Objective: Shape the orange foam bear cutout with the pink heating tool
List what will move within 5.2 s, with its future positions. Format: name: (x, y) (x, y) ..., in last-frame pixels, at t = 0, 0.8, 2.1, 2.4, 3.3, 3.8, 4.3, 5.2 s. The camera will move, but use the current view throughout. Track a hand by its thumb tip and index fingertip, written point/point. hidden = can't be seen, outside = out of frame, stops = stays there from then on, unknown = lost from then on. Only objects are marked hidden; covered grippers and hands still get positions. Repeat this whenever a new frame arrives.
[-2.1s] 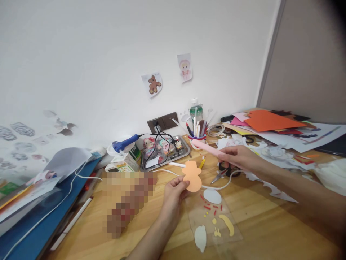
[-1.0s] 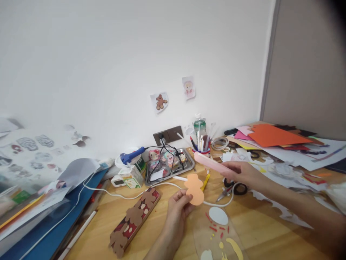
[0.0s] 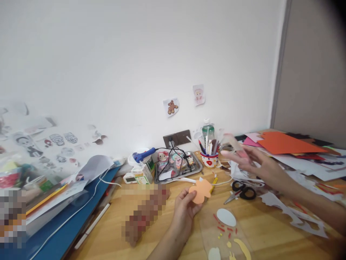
orange foam bear cutout: (201, 191) (210, 179) (214, 178) (212, 178) (187, 173) (202, 175) (200, 168) (199, 165)
pink heating tool (hair straightener): (239, 150) (237, 163) (224, 169) (222, 168) (241, 140) (232, 151) (221, 162) (220, 159)
left hand: (195, 192)/(194, 192) (204, 180)/(203, 178) (212, 181)/(210, 175) (216, 180)/(213, 176) (190, 178)/(187, 173) (200, 183)/(198, 169) (200, 173)/(191, 163) (199, 171)/(196, 169)
right hand: (240, 163)/(239, 148) (241, 171)/(236, 161) (231, 174)/(232, 181) (230, 174)/(228, 178) (242, 148)/(240, 138) (234, 158)/(231, 147) (227, 167)/(220, 163) (228, 165)/(222, 163)

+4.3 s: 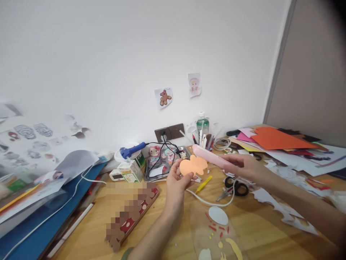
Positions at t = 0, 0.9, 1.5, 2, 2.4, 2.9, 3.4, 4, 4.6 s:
orange foam bear cutout: (193, 166) (192, 163) (199, 165) (202, 167) (202, 168) (201, 166) (188, 157) (202, 162) (202, 164)
pink heating tool (hair straightener): (216, 160) (216, 156) (215, 163) (217, 167) (218, 165) (225, 150) (220, 154) (215, 171) (222, 155)
left hand: (193, 172)/(183, 160) (192, 169)/(189, 167) (193, 171)/(192, 172) (198, 174)/(195, 174) (198, 174)/(196, 175) (196, 173)/(192, 173) (189, 170)/(183, 169) (202, 176)/(197, 178) (200, 174)/(198, 178)
right hand: (222, 165)/(215, 160) (224, 163)/(217, 160) (223, 166)/(217, 166) (223, 171)/(217, 169) (224, 168)/(217, 168) (230, 155)/(226, 160) (226, 158)/(218, 158) (221, 176)/(210, 170) (229, 158)/(224, 164)

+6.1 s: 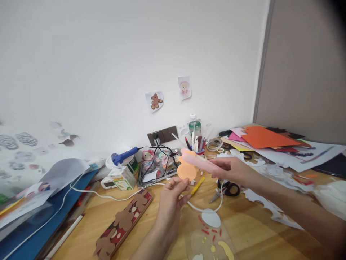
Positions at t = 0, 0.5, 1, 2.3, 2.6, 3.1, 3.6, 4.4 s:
orange foam bear cutout: (188, 167) (193, 174) (194, 175) (194, 176) (196, 177) (191, 174) (189, 173) (194, 177)
pink heating tool (hair straightener): (205, 165) (206, 171) (209, 164) (216, 152) (216, 155) (211, 156) (209, 165) (209, 168)
left hand: (190, 179)/(186, 183) (193, 181)/(189, 181) (191, 181)/(188, 183) (191, 184)/(191, 184) (193, 186)/(192, 186) (188, 185)/(186, 186) (185, 182)/(185, 183) (190, 185)/(189, 187)
right hand: (214, 169)/(205, 165) (212, 174)/(205, 176) (215, 167)/(212, 172) (220, 156)/(214, 157) (220, 159)/(210, 157) (218, 162)/(211, 168) (213, 168)/(210, 174) (214, 170)/(210, 174)

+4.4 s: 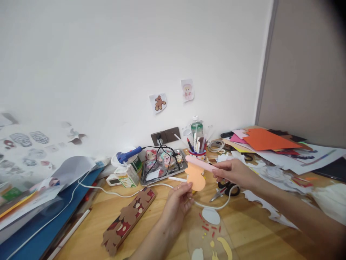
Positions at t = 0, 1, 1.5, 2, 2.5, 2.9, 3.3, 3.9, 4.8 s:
pink heating tool (hair straightener): (209, 168) (211, 171) (209, 175) (212, 166) (212, 169) (210, 173) (207, 177) (211, 169) (211, 168)
right hand: (214, 169)/(210, 173) (215, 171)/(214, 178) (214, 177)/(211, 180) (216, 172)/(213, 174) (215, 170)/(213, 173) (214, 178)/(208, 176) (211, 178)/(208, 180) (216, 172)/(211, 169) (217, 171)/(212, 168)

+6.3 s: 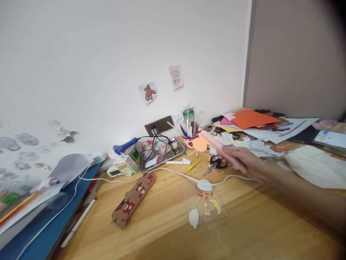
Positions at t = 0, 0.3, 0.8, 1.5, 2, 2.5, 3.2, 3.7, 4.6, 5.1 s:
orange foam bear cutout: (201, 142) (203, 140) (210, 134) (210, 136) (215, 139) (198, 157) (183, 154) (187, 154) (198, 170) (198, 170)
pink heating tool (hair straightener): (223, 150) (223, 147) (234, 145) (233, 145) (234, 144) (215, 156) (212, 132) (201, 154) (203, 150) (203, 148)
black-handled scissors: (215, 164) (215, 164) (215, 164) (217, 151) hidden hidden (202, 143) stops
right hand: (223, 148)/(221, 154) (225, 146)/(223, 152) (232, 143)/(228, 147) (233, 143)/(228, 148) (233, 142)/(228, 147) (213, 155)/(211, 161) (214, 135)/(209, 135) (204, 156)/(201, 156) (207, 152)/(207, 158) (207, 151)/(207, 155)

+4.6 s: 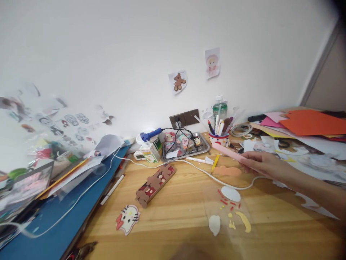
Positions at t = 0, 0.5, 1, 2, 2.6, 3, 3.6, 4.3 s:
pink heating tool (hair straightener): (236, 155) (235, 153) (236, 155) (241, 153) (242, 153) (248, 149) (250, 148) (257, 146)
Hello Kitty foam cutout: (128, 219) (128, 218) (127, 223) (151, 215) (226, 173) (229, 160) (223, 154) (197, 154)
right hand: (241, 160)/(239, 165) (241, 158)/(239, 162) (241, 158)/(238, 162) (244, 155)/(239, 161) (239, 173)/(232, 159) (238, 160)/(236, 154) (240, 157)/(239, 154) (243, 153)/(247, 157)

